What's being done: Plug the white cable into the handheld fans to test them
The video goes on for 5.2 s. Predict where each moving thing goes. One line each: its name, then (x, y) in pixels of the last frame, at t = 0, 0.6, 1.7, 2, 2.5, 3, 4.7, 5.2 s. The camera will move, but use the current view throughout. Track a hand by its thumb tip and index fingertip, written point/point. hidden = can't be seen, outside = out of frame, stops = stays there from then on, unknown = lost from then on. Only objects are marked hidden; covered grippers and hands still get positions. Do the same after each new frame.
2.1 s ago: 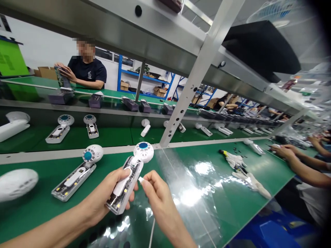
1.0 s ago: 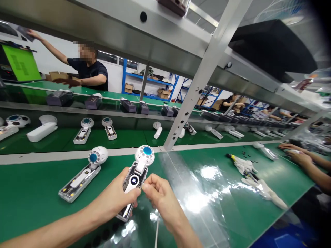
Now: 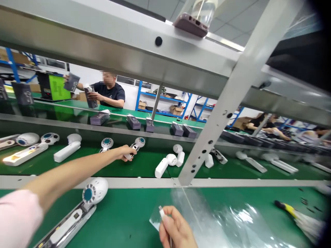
white charging cable: (162, 213) (141, 196) (160, 229) (165, 237) (157, 227) (179, 238) hidden hidden
white handheld fan: (134, 148) hidden (145, 153) (181, 163) stops
white handheld fan: (77, 216) (77, 216) (77, 216) (51, 242) hidden hidden hidden hidden
white handheld fan: (105, 147) (105, 147) (105, 147) (105, 147) (105, 147) (144, 162) (143, 154) (155, 167)
white handheld fan: (68, 149) (68, 149) (68, 149) (68, 149) (68, 149) (68, 149) (68, 149) (138, 155)
left hand: (140, 153)/(138, 156) (135, 188)/(132, 198) (143, 165)/(140, 156) (82, 203)/(96, 194) (130, 156)/(126, 157) (144, 153)/(142, 154) (148, 155)/(146, 149) (138, 163)/(136, 157)
right hand: (160, 208)/(159, 219) (140, 193)/(145, 205) unknown

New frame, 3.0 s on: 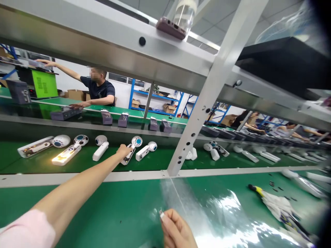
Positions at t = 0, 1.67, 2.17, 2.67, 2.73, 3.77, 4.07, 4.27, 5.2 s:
white charging cable: (162, 214) hidden hidden hidden (160, 223) outside outside outside (147, 235)
white handheld fan: (130, 151) (133, 146) (153, 163) stops
white handheld fan: (100, 148) (100, 148) (129, 150) (131, 157) (130, 160) outside outside outside outside
left hand: (135, 147)/(133, 149) (139, 149)/(137, 144) (130, 157)/(128, 152) (135, 159)/(133, 160) (136, 163)/(134, 165) outside/(123, 242) outside/(121, 240) outside/(128, 246) outside

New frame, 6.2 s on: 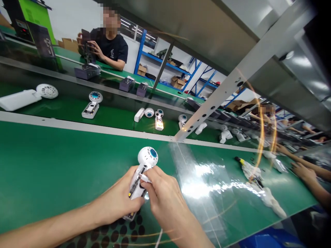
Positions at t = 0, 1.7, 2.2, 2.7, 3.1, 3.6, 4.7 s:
white charging cable: (145, 178) (184, 185) (167, 181) (165, 197) (171, 167) (153, 179) (152, 183)
white handheld fan: (139, 179) (156, 113) stops
white handheld fan: (143, 114) (166, 115) (166, 178) (161, 177) (161, 180) (152, 177) (149, 172)
left hand: (140, 197)/(148, 169) (165, 117)/(163, 119) (159, 184)/(153, 181) (158, 188)/(152, 180) (151, 198)/(152, 185) (145, 195)/(150, 181) (152, 175)/(150, 172)
right hand: (148, 182)/(144, 188) (180, 188)/(180, 190) (168, 183)/(163, 181) (163, 193)/(160, 198) (164, 168)/(165, 171) (156, 181)/(153, 189) (156, 184)/(144, 172)

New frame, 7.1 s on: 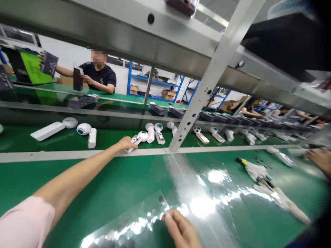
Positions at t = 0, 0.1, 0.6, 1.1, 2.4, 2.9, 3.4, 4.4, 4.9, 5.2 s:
white charging cable: hidden (168, 209) (163, 195) (164, 208) (144, 209) (147, 218) (150, 198) (149, 184) (155, 200) (158, 211)
white handheld fan: (136, 141) (137, 138) (141, 197) (146, 196) (136, 208) (134, 204) (134, 200) (131, 175) (143, 133) (143, 133)
white handheld fan: (53, 128) (53, 128) (53, 128) (53, 128) (53, 128) (53, 128) (53, 128) (53, 128) (123, 128) (120, 131)
left hand: (136, 140)/(133, 139) (137, 143)/(134, 142) (150, 193)/(148, 195) (152, 197)/(146, 198) (143, 221)/(145, 203) (144, 203)/(145, 196) (139, 185)/(142, 197) (133, 167)/(131, 170) (130, 128)/(128, 124) (122, 130)/(125, 132)

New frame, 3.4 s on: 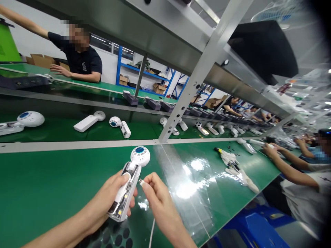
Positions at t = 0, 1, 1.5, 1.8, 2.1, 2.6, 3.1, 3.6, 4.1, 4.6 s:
white charging cable: (142, 182) (141, 170) (146, 185) (149, 193) (152, 202) (125, 216) (126, 215) (108, 171) (87, 156) (71, 182)
white handheld fan: (128, 183) (123, 162) (135, 123) stops
white handheld fan: (89, 122) (89, 122) (114, 119) (111, 122) (112, 180) (103, 201) (102, 201) (69, 178) (43, 176) (40, 181)
left hand: (131, 172)/(134, 182) (125, 156)/(123, 159) (121, 120)/(118, 116) (112, 121)/(116, 123) (112, 178)/(120, 181) (109, 197)/(113, 197) (111, 199)/(114, 193) (76, 180)/(79, 175) (73, 184)/(85, 175) (73, 197)/(86, 173)
right hand: (144, 182)/(144, 190) (143, 169)/(148, 177) unknown

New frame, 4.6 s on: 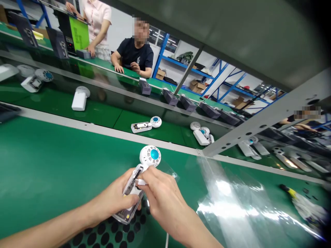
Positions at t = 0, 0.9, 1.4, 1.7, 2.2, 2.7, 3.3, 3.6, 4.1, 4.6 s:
white charging cable: (141, 183) (139, 185) (136, 194) (143, 198) (157, 184) (158, 183) (159, 188) (166, 186) (176, 180) (214, 214)
white handheld fan: (136, 185) (137, 184) (134, 180) (133, 179) (139, 183) (140, 183) (139, 176) (143, 178) (153, 168) (161, 113)
white handheld fan: (146, 125) (146, 125) (146, 125) (146, 125) (146, 125) (146, 125) (146, 125) (146, 125) (146, 125) (204, 140)
left hand: (142, 198)/(145, 173) (141, 188)/(145, 170) (139, 176)/(144, 170) (140, 178)/(141, 171) (147, 188)/(148, 170) (145, 194)/(150, 171) (151, 170)/(153, 167) (164, 175)/(159, 165) (169, 169)/(169, 160) (197, 139)/(193, 136)
right hand: (144, 184)/(142, 193) (146, 185)/(135, 188) (146, 193)/(131, 181) (147, 201)/(132, 185) (150, 179)/(146, 175) (150, 182)/(148, 182) (162, 186)/(160, 190) (168, 184)/(169, 192) (183, 181)/(184, 190) (209, 211)/(206, 219)

